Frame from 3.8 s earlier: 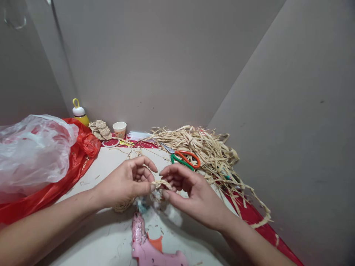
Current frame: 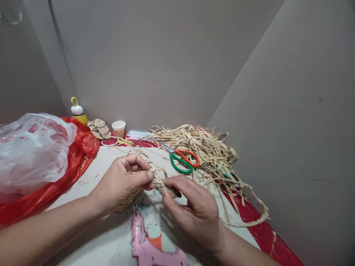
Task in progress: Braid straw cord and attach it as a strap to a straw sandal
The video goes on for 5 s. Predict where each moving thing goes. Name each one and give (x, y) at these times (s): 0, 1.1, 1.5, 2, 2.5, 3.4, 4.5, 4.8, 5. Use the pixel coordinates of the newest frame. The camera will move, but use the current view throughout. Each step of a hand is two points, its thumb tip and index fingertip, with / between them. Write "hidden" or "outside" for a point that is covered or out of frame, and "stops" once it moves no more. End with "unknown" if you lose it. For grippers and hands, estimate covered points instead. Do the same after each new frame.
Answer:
braided straw cord: (159, 180) (158, 182) (154, 178) (154, 179) (155, 179) (126, 156) (150, 196) (152, 189) (152, 188)
left hand: (158, 175)/(149, 173) (158, 179)/(151, 177) (154, 167)/(151, 171) (152, 177)/(154, 176) (154, 177)/(150, 173) (117, 143)/(117, 142) (151, 184)/(154, 181) (155, 182)/(152, 178) (156, 182)/(152, 181)
right hand: (167, 191)/(162, 189) (159, 191)/(158, 187) (158, 187)/(157, 184) (157, 187)/(153, 186) (163, 183)/(157, 180) (239, 144)/(235, 139) (147, 192)/(153, 207) (154, 183)/(157, 201) (153, 184)/(156, 190)

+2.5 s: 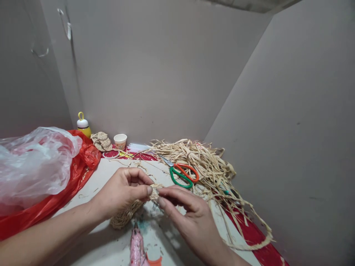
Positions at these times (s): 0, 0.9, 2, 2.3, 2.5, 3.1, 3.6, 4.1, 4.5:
braided straw cord: (156, 193) (129, 169) (152, 211) (153, 203) (153, 203) (156, 200) (156, 199) (163, 190) (169, 185)
left hand: (156, 191)/(151, 187) (121, 157)/(121, 155) (153, 198)/(156, 196) (157, 196)/(154, 192) (157, 196)/(153, 195) (157, 196)/(155, 195) (157, 192)/(153, 191) (165, 184)/(163, 184) (148, 181)/(147, 176)
right hand: (164, 198)/(158, 195) (234, 161)/(230, 156) (149, 206)/(154, 223) (155, 197)/(158, 216) (154, 198)/(157, 205) (164, 198)/(159, 197) (161, 194)/(157, 194) (163, 190)/(164, 184) (172, 180)/(174, 176)

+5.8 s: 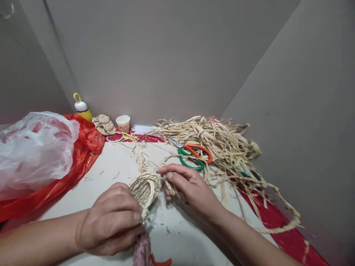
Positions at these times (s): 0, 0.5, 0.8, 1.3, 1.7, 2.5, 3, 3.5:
braided straw cord: (170, 188) hidden hidden hidden hidden (165, 176) (166, 174) (161, 180)
woven straw sandal: (144, 192) (143, 193) (143, 192) (143, 194) (142, 187) (124, 201) stops
left hand: (138, 227)/(152, 230) (140, 178)/(142, 165) (149, 172)/(146, 174) (147, 172)/(145, 175) (141, 163)/(139, 167) (160, 179)/(157, 173) (164, 169)/(160, 168) (163, 176)/(161, 174)
right hand: (164, 174)/(159, 173) (159, 180)/(164, 183) (160, 178)/(162, 179) (163, 176)/(161, 176) (158, 183)/(160, 183) (163, 183)/(169, 150) (170, 177)/(169, 161) (170, 174)/(169, 173)

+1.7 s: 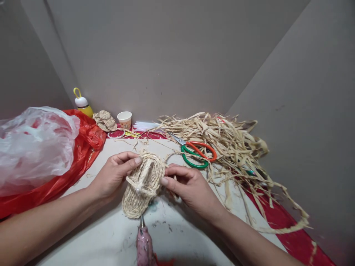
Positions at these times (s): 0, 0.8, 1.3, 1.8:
woven straw sandal: (144, 185) (125, 198) stops
left hand: (143, 160)/(141, 165) (163, 177)/(160, 171) (168, 168)/(163, 166) (166, 175)/(164, 172)
right hand: (160, 181)/(163, 181) (166, 181)/(173, 147) (174, 175)/(173, 159) (174, 172)/(172, 171)

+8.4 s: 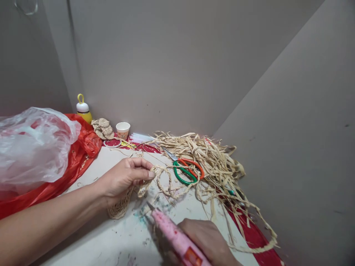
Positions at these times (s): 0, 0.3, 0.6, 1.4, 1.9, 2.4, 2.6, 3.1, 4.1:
braided straw cord: (158, 177) (157, 179) (156, 184) (154, 184) (154, 188) (157, 198) (161, 197) (164, 194) (162, 190)
pink hot glue gun: (179, 241) (157, 244) (143, 257) stops
left hand: (158, 177)/(154, 172) (158, 179)/(153, 173) (159, 184)/(154, 177) (159, 182)/(153, 177) (160, 180)/(154, 176) (166, 188)/(157, 181) (168, 190)/(155, 182) (160, 183)/(154, 183) (158, 183)/(150, 162)
right hand: (171, 248)/(182, 249) (161, 257)/(171, 250) (191, 215)/(185, 193) (166, 182)/(161, 180) (164, 185)/(157, 177) (163, 184)/(161, 181) (163, 184)/(162, 182) (165, 186)/(160, 180) (161, 194)/(151, 173)

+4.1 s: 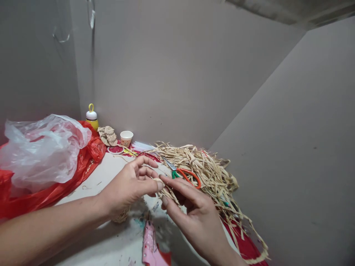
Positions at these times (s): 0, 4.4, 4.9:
braided straw cord: (166, 192) (159, 182) (159, 181)
pink hot glue gun: (152, 250) (204, 216) (203, 217)
left hand: (164, 185)/(157, 168) (160, 180)/(155, 178) (159, 179)/(155, 174)
right hand: (165, 197)/(157, 178) (185, 219)/(172, 198) (186, 222)/(171, 191)

